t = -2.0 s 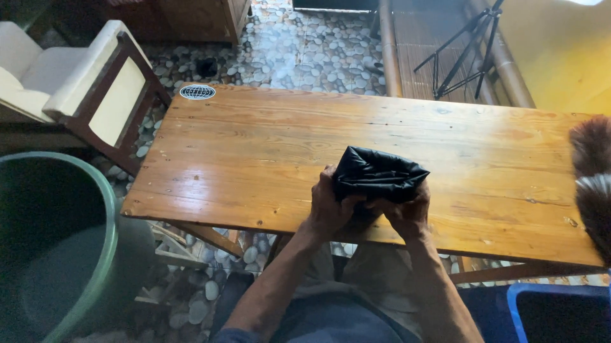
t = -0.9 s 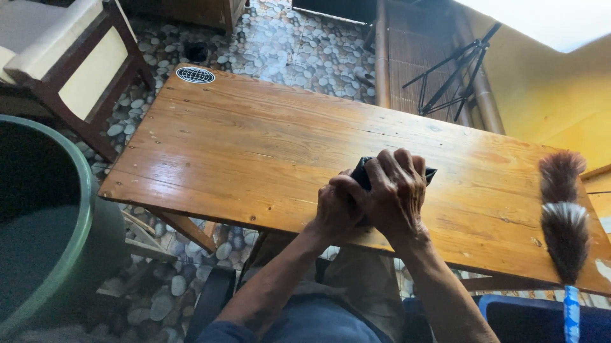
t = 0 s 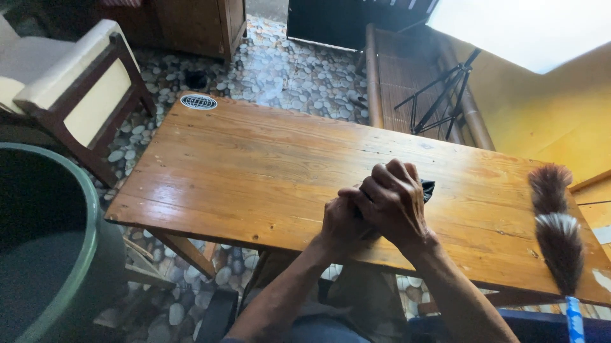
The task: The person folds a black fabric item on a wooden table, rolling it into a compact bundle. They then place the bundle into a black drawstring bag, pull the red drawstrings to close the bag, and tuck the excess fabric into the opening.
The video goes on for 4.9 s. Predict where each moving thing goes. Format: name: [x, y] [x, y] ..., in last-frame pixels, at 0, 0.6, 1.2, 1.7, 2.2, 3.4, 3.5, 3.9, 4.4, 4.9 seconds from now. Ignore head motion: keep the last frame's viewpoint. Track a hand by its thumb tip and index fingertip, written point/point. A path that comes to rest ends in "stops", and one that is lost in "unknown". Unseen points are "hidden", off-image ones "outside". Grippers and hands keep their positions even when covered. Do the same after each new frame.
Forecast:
folded black fabric bundle: [387, 202] [396, 196] [378, 202] [380, 209] [347, 180] [289, 168] [298, 168] [330, 171] [381, 214] [398, 226]
left hand: [379, 206]/[359, 197] [395, 220]/[373, 197] [378, 211]/[354, 192] [377, 214]/[356, 200] [329, 159]/[319, 139] [293, 154]/[284, 145] [292, 150]/[281, 140] [290, 161]/[276, 145] [351, 227]/[357, 225] [388, 251]/[372, 223]
right hand: [347, 185]/[369, 198] [347, 168]/[380, 175] [395, 186]/[399, 194] [390, 181]/[414, 182] [354, 178]/[364, 179] [328, 209]/[343, 193] [324, 209]/[333, 199] [342, 206]/[369, 181] [423, 237]/[407, 197] [446, 233]/[423, 217]

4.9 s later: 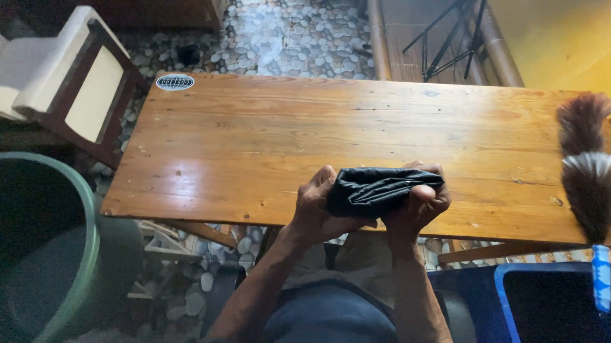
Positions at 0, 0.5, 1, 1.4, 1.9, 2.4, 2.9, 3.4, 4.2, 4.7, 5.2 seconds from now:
folded black fabric bundle: [380, 191] [357, 197] [386, 197] [353, 183] [349, 185] [303, 127] [306, 131] [295, 133] [336, 169] [320, 160] [235, 215]
left hand: [370, 219]/[353, 190] [371, 212]/[356, 189] [381, 206]/[344, 157] [360, 178]/[320, 125] [358, 174]/[353, 154] [278, 131]/[282, 130] [282, 138]/[271, 138] [289, 138]/[259, 130] [340, 178]/[329, 147] [327, 176]/[322, 150] [239, 208]/[223, 184]
right hand: [429, 196]/[410, 177] [332, 238]/[353, 156] [343, 142]/[368, 152] [316, 95]/[324, 93] [311, 94]/[312, 103] [390, 158]/[397, 142] [314, 171]/[320, 166] [322, 157]/[332, 170] [350, 140]/[360, 145] [326, 160]/[348, 135] [226, 195]/[208, 182]

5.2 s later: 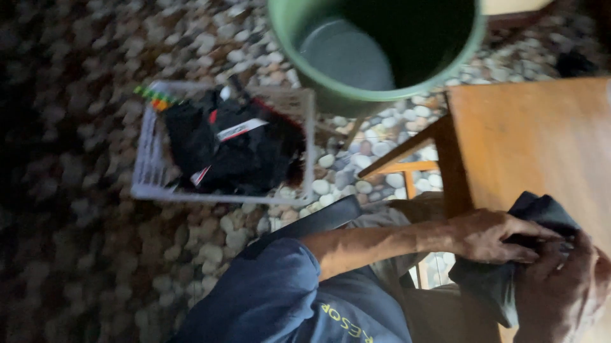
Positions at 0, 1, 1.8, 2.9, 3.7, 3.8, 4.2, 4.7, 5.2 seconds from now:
folded black fabric bundle: [520, 252] [370, 213] [360, 189] outside outside outside outside outside outside
black pouch with red zipper: [229, 141] [283, 74] [297, 67] outside outside outside outside outside outside
left hand: [537, 261]/[562, 236] [376, 196]/[386, 170] [356, 177]/[370, 155] outside outside outside outside outside outside
right hand: [562, 250]/[583, 230] [324, 111]/[326, 109] [339, 82]/[336, 74] outside outside outside outside outside outside

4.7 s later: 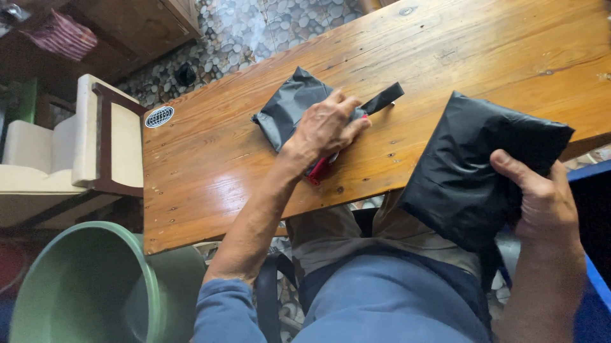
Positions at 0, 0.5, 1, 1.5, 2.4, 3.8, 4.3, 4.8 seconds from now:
folded black fabric bundle: [477, 170] [461, 173] [436, 182] [419, 194] [393, 193] [368, 165] [372, 152] [380, 149]
black pouch with red zipper: [298, 114] [350, 94] [357, 126] [340, 116] [320, 117] [317, 60] [296, 54] [289, 85]
left hand: [362, 122]/[358, 108] [336, 71]/[361, 36] [325, 176]/[325, 138] [356, 160]/[353, 154] [358, 132]/[366, 127] [327, 110]/[329, 98] [318, 100]/[318, 101] [324, 107]/[320, 113]
right hand: [497, 155]/[511, 135] [480, 156]/[485, 147] [446, 163]/[443, 148] [432, 173]/[424, 158] [384, 180]/[388, 168] [358, 146]/[357, 103] [348, 134]/[348, 91] [350, 132]/[342, 97]

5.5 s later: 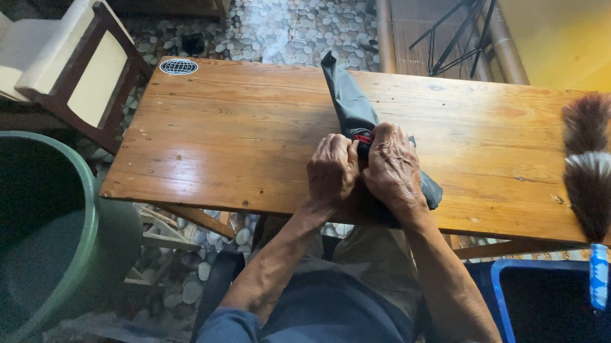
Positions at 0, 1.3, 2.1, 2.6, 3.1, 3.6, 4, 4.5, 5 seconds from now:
folded black fabric bundle: [406, 186] [393, 172] [393, 179] [408, 174] [407, 173] [411, 175] [410, 175] stops
black pouch with red zipper: [350, 105] [347, 91] [344, 95] [344, 96] [343, 96] [347, 94] stops
left hand: [356, 142]/[349, 151] [366, 120]/[363, 117] [365, 124]/[352, 117] [354, 133]/[347, 126] [352, 140]/[355, 124] [353, 137]/[352, 131] [347, 136]/[345, 127] stops
right hand: [368, 167]/[377, 140] [379, 150]/[381, 120] [360, 152]/[371, 129] [352, 137]/[366, 133] [355, 155]/[370, 131] [350, 155]/[368, 130] [349, 145]/[366, 132] [356, 153]/[367, 131] [351, 152]/[366, 134]

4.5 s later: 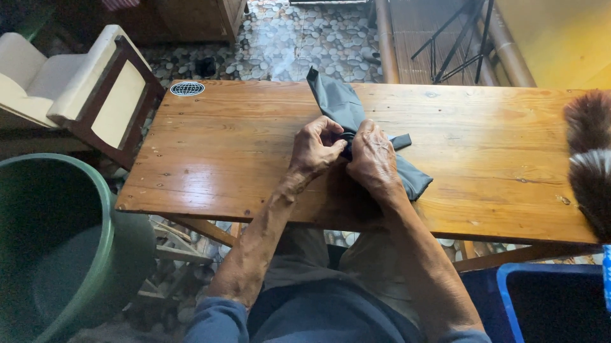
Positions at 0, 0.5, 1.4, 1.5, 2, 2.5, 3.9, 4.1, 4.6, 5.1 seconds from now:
folded black fabric bundle: [405, 177] [403, 180] [403, 175] [405, 172] [377, 180] [372, 177] [361, 174] [357, 184] [368, 200] hidden
black pouch with red zipper: [339, 103] [340, 102] [333, 105] [327, 107] [326, 95] [316, 101] [348, 98] [362, 109] [372, 144] [375, 162]
left hand: [344, 143]/[343, 133] [341, 144]/[342, 137] [336, 145]/[332, 141] [338, 141]/[334, 134] [351, 125]/[352, 120] [341, 131]/[341, 123] [347, 148]/[315, 101] [354, 160]/[342, 133] [351, 194]/[346, 162] [353, 201]/[347, 167]
right hand: [353, 160]/[362, 138] [348, 159]/[362, 141] [349, 157]/[360, 138] [357, 159]/[363, 138] [352, 163]/[368, 133] [352, 159]/[349, 133] [392, 143]/[398, 118] [388, 166]/[394, 130] [376, 191]/[387, 184] [385, 205]/[394, 188]

